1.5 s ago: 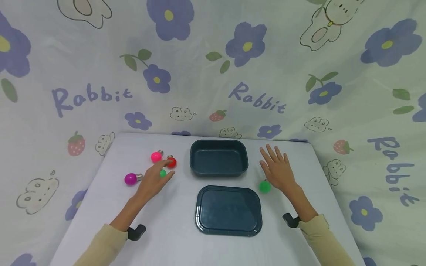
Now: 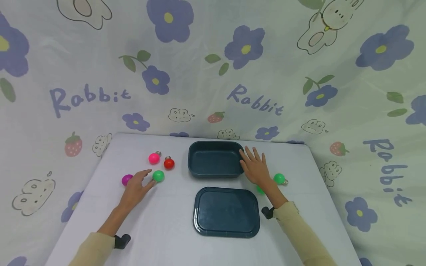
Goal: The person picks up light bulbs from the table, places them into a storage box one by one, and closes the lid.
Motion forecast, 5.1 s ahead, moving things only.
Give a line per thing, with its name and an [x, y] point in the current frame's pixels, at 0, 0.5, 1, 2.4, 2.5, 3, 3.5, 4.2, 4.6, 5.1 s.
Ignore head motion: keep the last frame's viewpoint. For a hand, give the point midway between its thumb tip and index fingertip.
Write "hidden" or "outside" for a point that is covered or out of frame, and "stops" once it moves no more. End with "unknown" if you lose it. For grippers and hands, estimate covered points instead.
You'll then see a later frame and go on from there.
green light bulb: [158, 177] [158, 177] [158, 176] [203, 161] [208, 160] [223, 160] [231, 161] [232, 164] stops
left hand: [144, 178] [146, 178] [147, 178] [194, 162] [200, 162] [217, 160] [225, 161] [225, 165] [225, 164] [221, 159]

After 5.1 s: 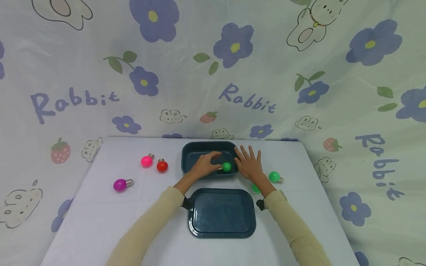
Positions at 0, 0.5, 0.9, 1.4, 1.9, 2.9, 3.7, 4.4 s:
purple light bulb: [122, 185] [122, 185] [122, 185] [122, 185] [122, 185] [127, 178] [176, 161] [203, 161]
left hand: [214, 160] [186, 159] [148, 166] [119, 178] [115, 183] [121, 179] [169, 163] [197, 161]

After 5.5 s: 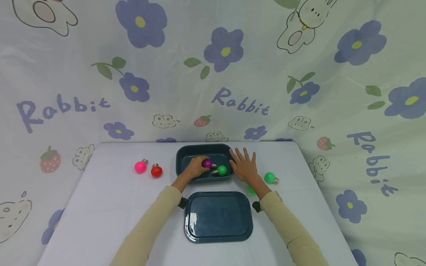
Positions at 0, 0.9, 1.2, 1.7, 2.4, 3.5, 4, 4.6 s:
pink light bulb: [141, 166] [141, 166] [141, 166] [141, 166] [141, 166] [147, 161] [167, 156] [189, 158]
left hand: [202, 164] [198, 160] [189, 157] [152, 156] [135, 165] [138, 162] [159, 157] [182, 159]

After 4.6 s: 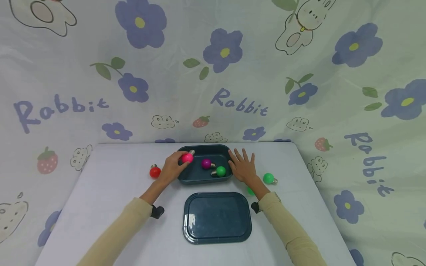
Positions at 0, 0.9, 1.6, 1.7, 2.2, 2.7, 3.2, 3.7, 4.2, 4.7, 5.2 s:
pink light bulb: [188, 157] [196, 160] stops
red light bulb: [155, 172] [155, 172] [155, 172] [155, 172] [155, 172] [155, 172] [155, 172] [157, 171] [160, 166] [181, 165] [197, 171]
left hand: [181, 158] [189, 160] [190, 162] [190, 161] [184, 157] [161, 161] [147, 167] [147, 170] [150, 166] [173, 166] [191, 172]

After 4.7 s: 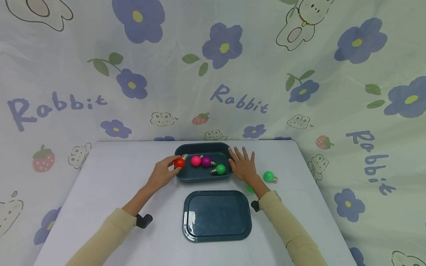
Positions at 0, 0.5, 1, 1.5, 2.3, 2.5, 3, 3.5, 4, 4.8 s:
red light bulb: [180, 163] [196, 169] [199, 171] [199, 171] [201, 174] stops
left hand: [172, 164] [190, 170] [193, 171] [193, 172] [187, 161] [182, 155] [173, 158] [172, 159] unknown

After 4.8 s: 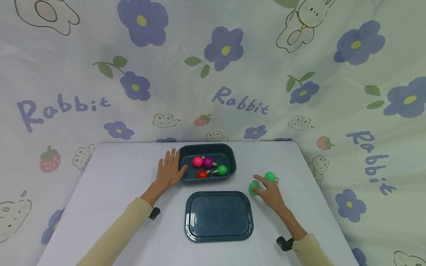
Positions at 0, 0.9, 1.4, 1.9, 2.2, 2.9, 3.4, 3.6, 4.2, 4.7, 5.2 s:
green light bulb: [254, 188] [254, 188] [254, 182] [243, 165] [230, 160] [217, 156] [216, 158] stops
right hand: [246, 183] [245, 189] [246, 183] [235, 166] [221, 159] [207, 155] [206, 157] [205, 158] [206, 158] [216, 154] [240, 160]

